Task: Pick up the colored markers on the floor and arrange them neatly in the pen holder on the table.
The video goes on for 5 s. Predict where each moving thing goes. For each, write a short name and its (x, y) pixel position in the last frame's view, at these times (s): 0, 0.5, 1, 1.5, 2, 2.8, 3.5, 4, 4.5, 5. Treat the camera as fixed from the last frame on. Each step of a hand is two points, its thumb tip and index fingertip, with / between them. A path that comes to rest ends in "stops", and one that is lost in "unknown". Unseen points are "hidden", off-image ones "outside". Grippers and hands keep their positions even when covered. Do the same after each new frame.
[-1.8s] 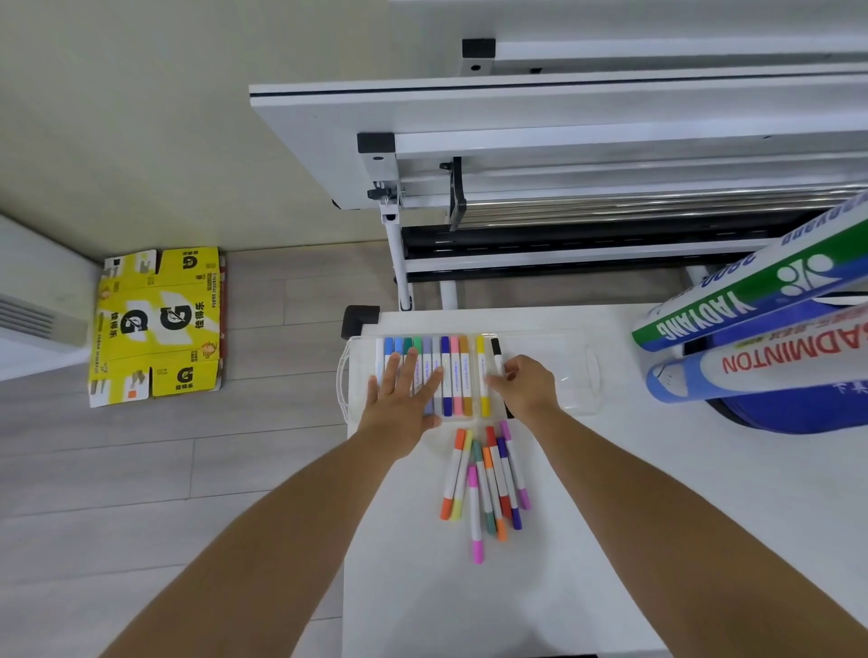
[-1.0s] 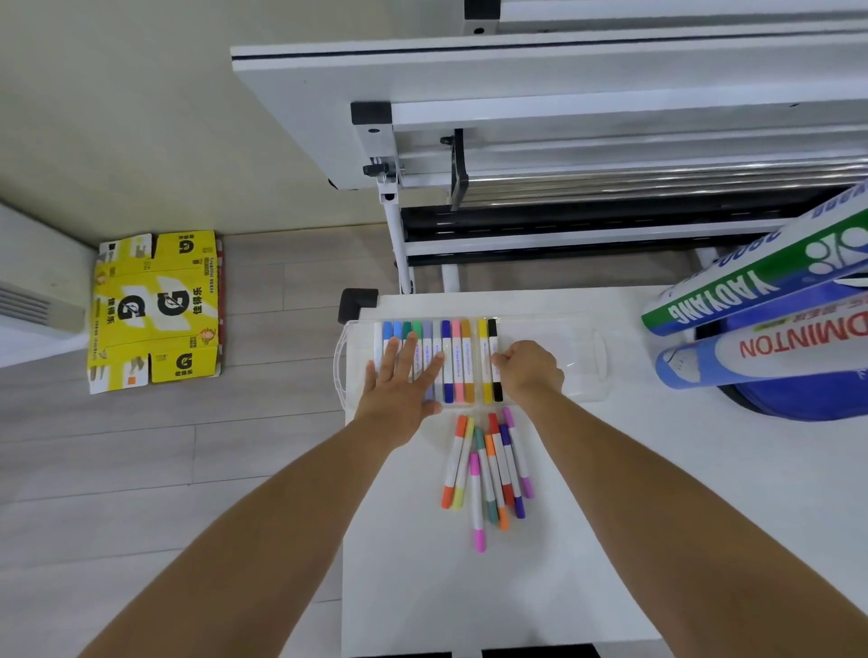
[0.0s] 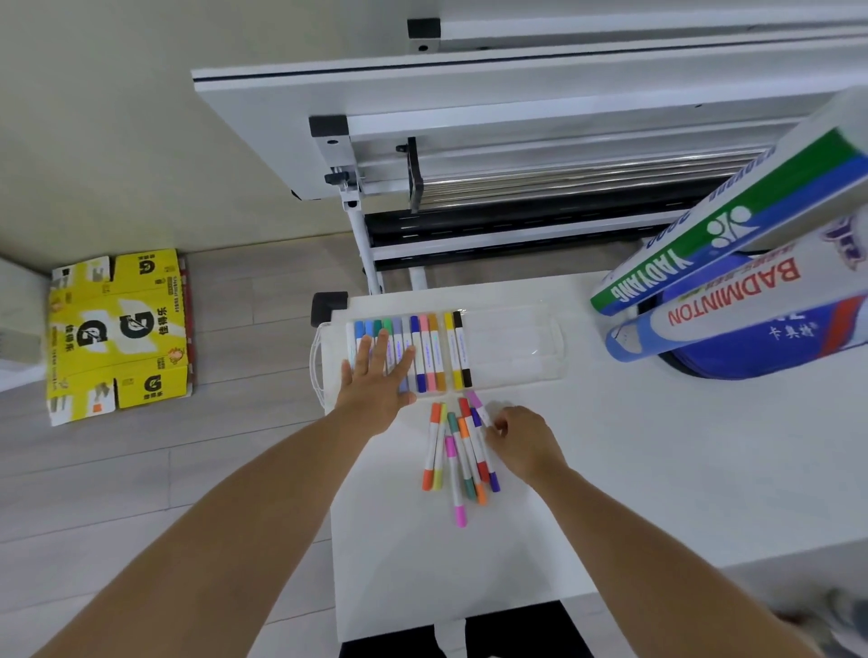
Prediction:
light purple marker: (486, 421) (473, 350) stops
dark violet marker: (484, 449) (484, 449) (484, 449) (484, 449) (477, 452) (486, 349) stops
right hand: (487, 424)/(497, 433) (477, 346)/(480, 362) (482, 348)/(484, 356) (496, 429)/(498, 447) (470, 439)/(476, 443) (473, 345)/(488, 351) (478, 340)/(485, 357) (485, 336)/(490, 352) (474, 378)/(478, 387) (463, 430)/(472, 437)

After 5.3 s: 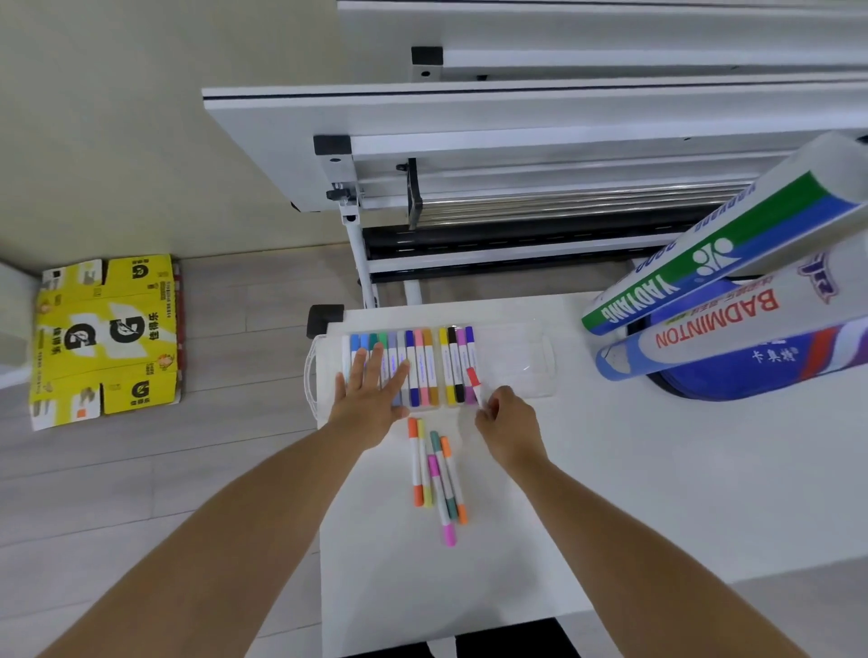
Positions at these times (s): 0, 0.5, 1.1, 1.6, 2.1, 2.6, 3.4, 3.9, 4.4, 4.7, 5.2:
red marker: (483, 406) (483, 363) stops
light orange marker: (454, 480) (454, 480) (454, 480) (466, 472) (491, 390) (492, 362) stops
gray-green marker: (443, 475) (443, 475) (443, 475) (443, 475) (443, 475) (443, 475) (443, 475) (452, 472) (487, 400) (498, 365) (500, 363)
right hand: (482, 411)/(489, 414) (481, 358)/(487, 365) (453, 406)/(463, 418) (465, 463)/(472, 469) (490, 388)/(497, 401) (494, 353)/(499, 369) (443, 449)/(455, 459) (453, 464)/(462, 469) (486, 400)/(489, 412) (495, 358)/(503, 371) (499, 356)/(511, 363)

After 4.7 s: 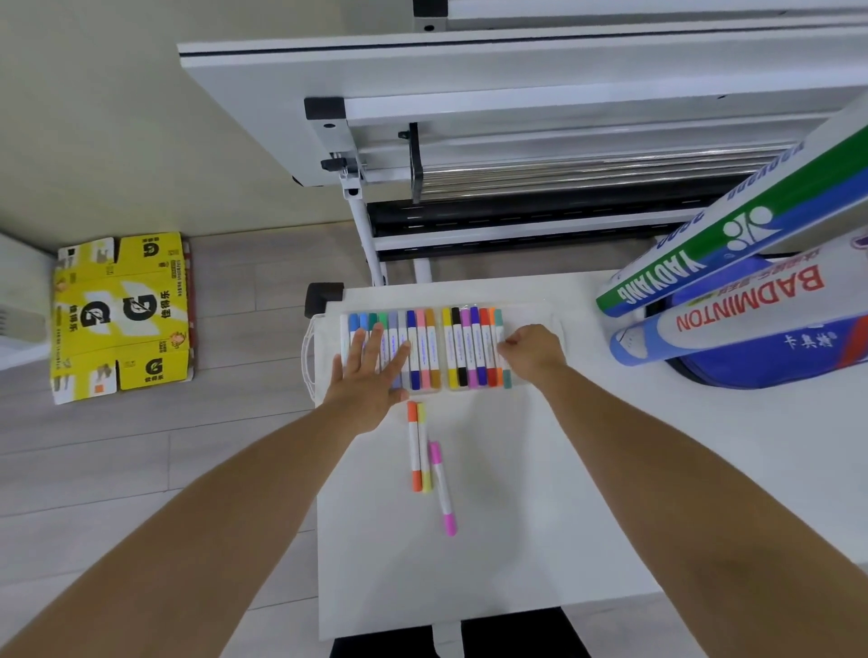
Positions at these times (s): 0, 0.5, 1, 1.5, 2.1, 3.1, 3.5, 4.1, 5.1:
bright pink marker: (443, 487) (443, 487) (443, 487) (438, 485) (522, 350) (516, 344) stops
pale yellow marker: (425, 448) (425, 448) (425, 448) (425, 448) (425, 448) (425, 448) (425, 448) (427, 449) (533, 339)
left hand: (404, 392)/(404, 342) (404, 392)/(404, 342) (403, 392)/(403, 342) (403, 394)/(403, 342) (405, 394)/(403, 342) (405, 395)/(403, 343) (403, 396)/(403, 344) (405, 395)/(403, 342) (420, 382)/(419, 318)
right hand: (500, 341)/(509, 354) (505, 339)/(518, 346) (430, 447)/(446, 453) (435, 470)/(446, 473) (522, 339)/(533, 354) (515, 332)/(528, 340) (473, 367)/(481, 382) (423, 453)/(433, 454) (519, 342)/(534, 348)

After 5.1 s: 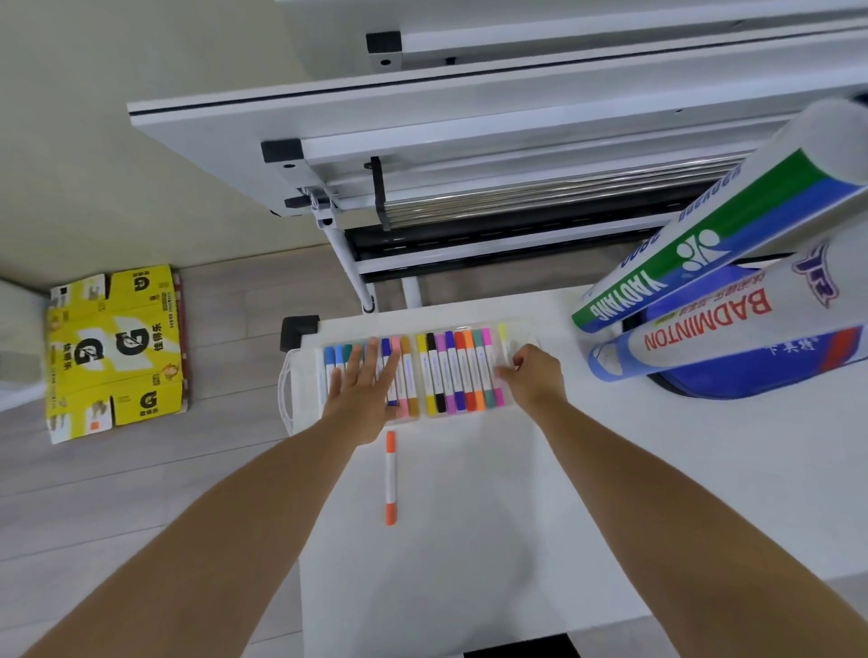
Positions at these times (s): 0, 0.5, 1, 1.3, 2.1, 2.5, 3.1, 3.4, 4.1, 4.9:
deep orange marker: (391, 478) (391, 478) (391, 478) (391, 478) (511, 388) (509, 359) (511, 366) (510, 365) (511, 454) (511, 454)
clear plastic marker case: (418, 376) (418, 376) (418, 376) (418, 376) (418, 376) (418, 376) (418, 376) (418, 376) (417, 437) (441, 458)
left hand: (398, 411)/(393, 347) (399, 409)/(393, 348) (394, 410)/(392, 348) (397, 410)/(392, 349) (386, 409)/(392, 352) (385, 408)/(392, 352) (385, 409)/(393, 352) (385, 408)/(392, 353) (355, 453)/(357, 407) (372, 418)/(375, 407)
right hand: (495, 364)/(510, 370) (497, 360)/(507, 370) (501, 357)/(515, 364) (404, 444)/(422, 450) (506, 384)/(518, 402) (501, 355)/(515, 363) (510, 361)/(523, 365) (510, 358)/(526, 362) (560, 426)/(552, 432) (550, 486)/(543, 476)

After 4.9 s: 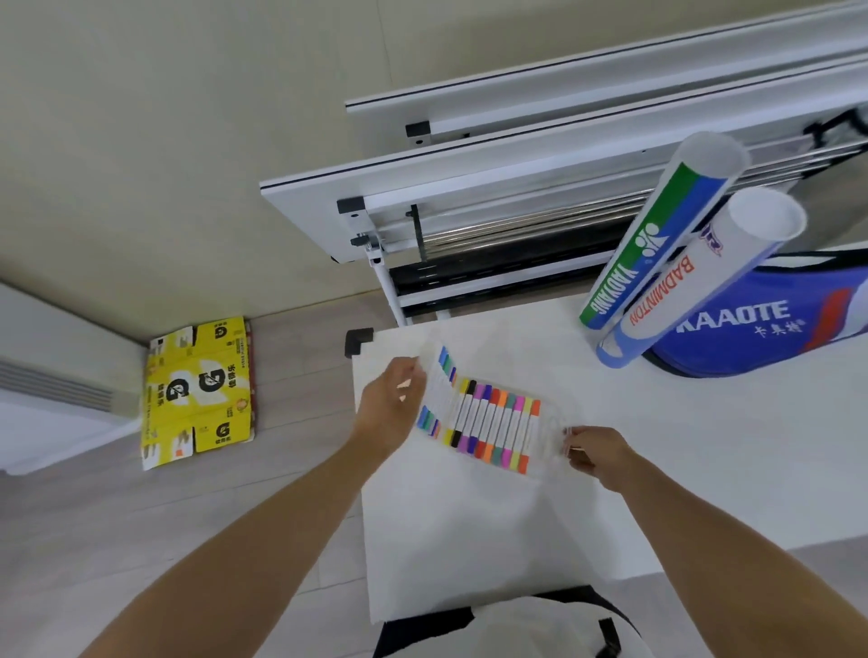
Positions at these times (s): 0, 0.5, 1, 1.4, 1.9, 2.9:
clear plastic marker case: (475, 415) (508, 425) (512, 431) (508, 430) (512, 445) (408, 360)
left hand: (422, 368)/(423, 367) (568, 471)/(555, 438) (494, 476)/(507, 418) (497, 477)/(504, 421) (517, 481)/(506, 436) (416, 392)/(405, 356)
right hand: (569, 448)/(564, 442) (625, 448)/(614, 455) (564, 430)/(571, 443) (570, 429)/(569, 447) (577, 481)/(579, 505) (460, 388)/(465, 383)

